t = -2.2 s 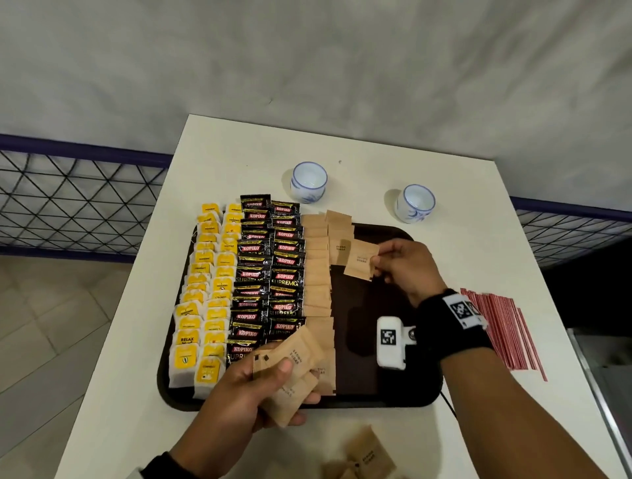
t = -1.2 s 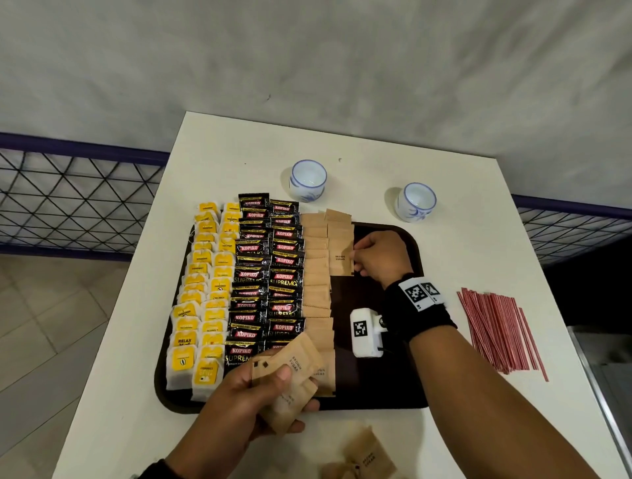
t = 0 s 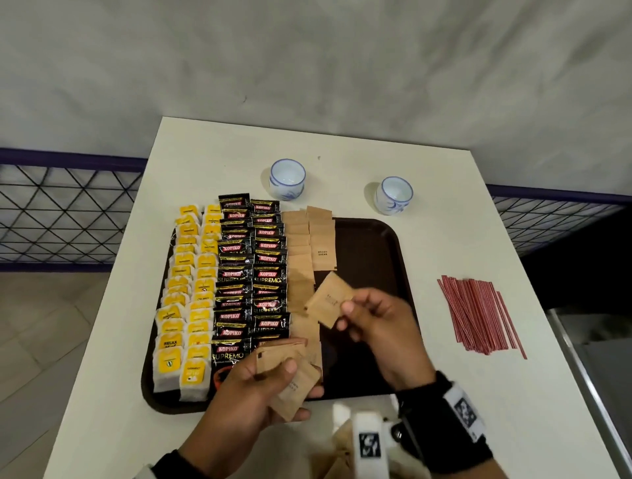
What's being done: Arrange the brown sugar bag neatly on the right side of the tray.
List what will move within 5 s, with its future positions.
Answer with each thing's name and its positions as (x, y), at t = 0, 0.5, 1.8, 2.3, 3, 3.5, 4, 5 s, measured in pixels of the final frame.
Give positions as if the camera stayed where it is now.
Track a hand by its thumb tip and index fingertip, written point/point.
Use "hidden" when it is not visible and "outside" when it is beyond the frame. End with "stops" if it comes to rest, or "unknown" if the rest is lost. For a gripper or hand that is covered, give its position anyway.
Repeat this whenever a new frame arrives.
brown sugar packet: (330, 300) (328, 264) (326, 264) (326, 264) hidden hidden hidden hidden
brown sugar packet: (294, 389) (277, 391) (314, 364) (314, 347) (328, 271) stops
brown sugar packet: hidden hidden (278, 358) (273, 360) (270, 373) (271, 374) (276, 359) (321, 318)
left hand: (293, 367)/(303, 349) (274, 399)/(284, 365) (304, 368)/(309, 352) (295, 358)/(306, 353) (269, 370)/(293, 362) (271, 373)/(293, 364) (282, 361)/(285, 349) (290, 369)/(299, 352)
right hand: (343, 306)/(340, 307) (341, 262)/(342, 258) (322, 358)/(325, 352) (328, 347)/(331, 345) (339, 266)/(339, 267) (348, 269)/(337, 271) (330, 278)/(333, 279) (333, 322)/(333, 322)

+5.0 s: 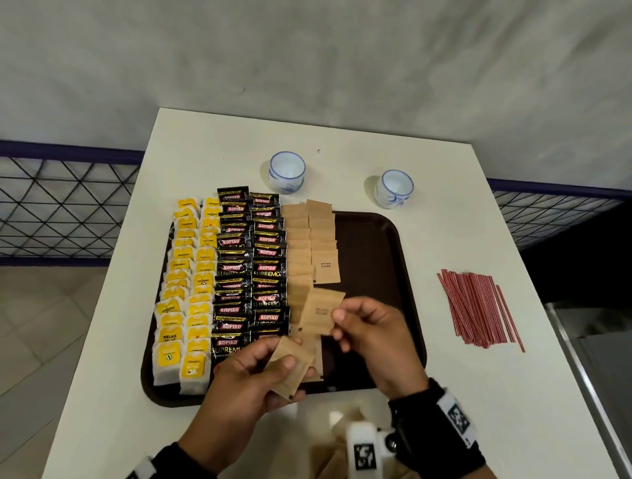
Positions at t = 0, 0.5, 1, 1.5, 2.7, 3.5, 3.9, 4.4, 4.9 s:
brown sugar packet: (321, 311) (330, 276) (326, 275) (325, 276) hidden hidden hidden hidden hidden
brown sugar packet: (287, 367) (293, 386) (296, 391) (303, 382) (330, 286) stops
brown sugar packet: hidden hidden hidden hidden hidden hidden hidden outside (373, 466)
bunch of brown sugar packets: (338, 454) (338, 454) (338, 454) (338, 454) (338, 454) (338, 454) (356, 459) (372, 472) (347, 434)
left hand: (290, 362)/(299, 346) (297, 380)/(299, 371) (301, 389)/(297, 378) (287, 366)/(298, 367) (285, 396)/(299, 402) outside/(338, 444) outside/(381, 417) outside/(370, 466) (362, 459)/(368, 426)
right hand: (333, 316)/(333, 315) (340, 274)/(343, 274) (336, 270)/(337, 272) (331, 311)/(330, 315) (347, 286)/(345, 284) (400, 466)/(407, 430) outside outside (372, 471)/(383, 445)

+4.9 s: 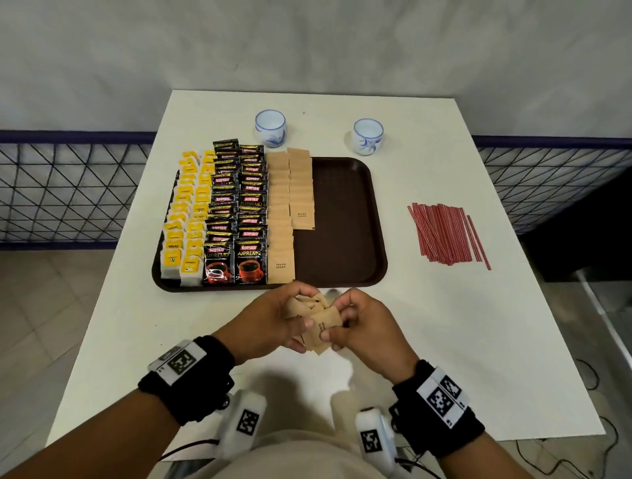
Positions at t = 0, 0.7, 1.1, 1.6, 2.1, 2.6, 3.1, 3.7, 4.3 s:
brown sugar packet: (323, 329) (291, 285) (303, 246) (306, 223) (304, 223) (295, 215) (295, 215) (295, 215) hidden
brown sugar packet: hidden hidden (268, 280) (254, 288) (251, 288) (254, 276) (273, 266) (300, 226) (310, 222)
brown sugar packet: hidden hidden hidden hidden hidden hidden hidden (261, 252) (264, 264)
bunch of brown sugar packets: (310, 317) (269, 287) (261, 285) (248, 296) (246, 297) (249, 286) (258, 269) (251, 268) (252, 278)
left hand: (313, 322)/(320, 299) (282, 289)/(281, 261) (266, 285)/(265, 256) (255, 298)/(258, 266) (252, 299)/(255, 266) (256, 287)/(257, 254) (266, 278)/(267, 239) (257, 270)/(253, 233) (257, 281)/(257, 246)
right hand: (325, 337)/(334, 316) (298, 290)/(306, 287) (316, 249)/(313, 244) (318, 218)/(318, 215) (314, 216)/(313, 216) (296, 223)/(294, 221) (290, 269)/(293, 263) (314, 235)/(313, 226) (325, 220)/(319, 218)

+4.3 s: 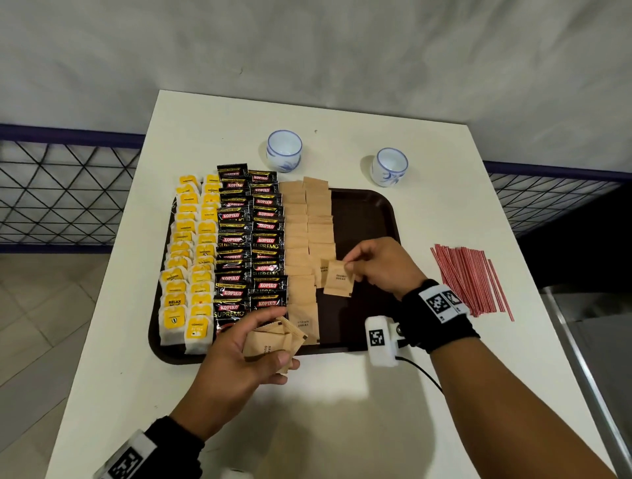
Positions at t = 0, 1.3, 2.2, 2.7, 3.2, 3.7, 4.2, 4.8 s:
brown sugar packet: (340, 278) (326, 277) (326, 277) hidden hidden hidden hidden hidden
brown sugar packet: (293, 335) (313, 318) (325, 325) (334, 289) (329, 288) stops
brown sugar packet: (267, 347) (279, 329) (280, 326) (277, 354) (281, 362) (292, 349) (308, 328) (313, 339)
bunch of brown sugar packets: (273, 343) (282, 327) (285, 325) (277, 352) (280, 359) (287, 349) (294, 342) (295, 352)
left hand: (286, 357)/(285, 312) (276, 337)/(287, 313) (276, 331)/(293, 311) (272, 359)/(292, 338) (279, 368)/(295, 340) (287, 355)/(286, 328) (297, 350)/(297, 325) (299, 355)/(306, 349)
right hand: (352, 270)/(346, 268) (322, 320)/(323, 318) (331, 323)/(318, 312) (345, 287)/(347, 286) (338, 286)/(341, 288) (338, 292)/(339, 293) (317, 335)/(322, 331) (324, 337)/(327, 333)

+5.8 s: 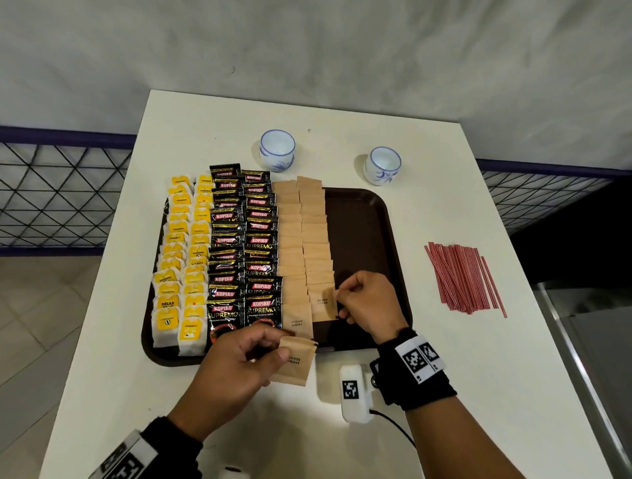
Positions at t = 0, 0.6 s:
brown sugar packet: (293, 360) (310, 346)
bunch of brown sugar packets: (293, 360) (310, 346)
left hand: (285, 353)/(294, 346) (295, 344)/(291, 337)
right hand: (338, 291)/(340, 292) (324, 335)/(320, 332)

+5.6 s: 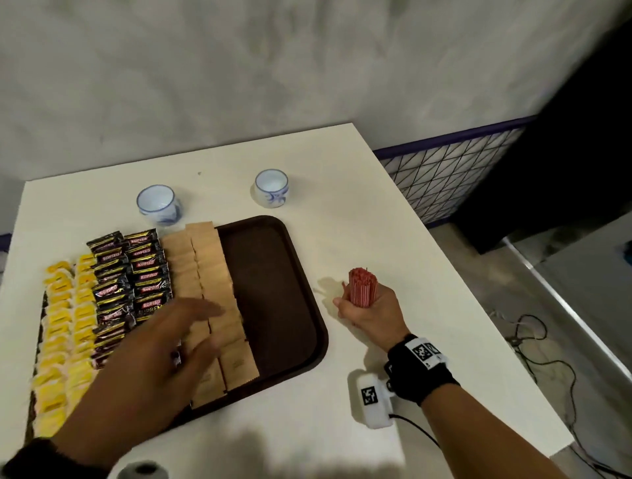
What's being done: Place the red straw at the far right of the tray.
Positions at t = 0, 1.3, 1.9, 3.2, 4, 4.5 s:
bundle of red straws: (362, 289) hidden (346, 281) (268, 250) (260, 237) (254, 236)
left hand: (231, 339)/(231, 316) (404, 297)/(392, 301) (353, 275)/(352, 248) (200, 256)/(194, 258) (48, 353)/(40, 358) (48, 360)/(40, 360)
right hand: (337, 301)/(345, 306) (377, 278)/(358, 292) (328, 293)/(339, 304) (263, 267)/(274, 264) (259, 253)/(271, 245) (257, 254)/(264, 249)

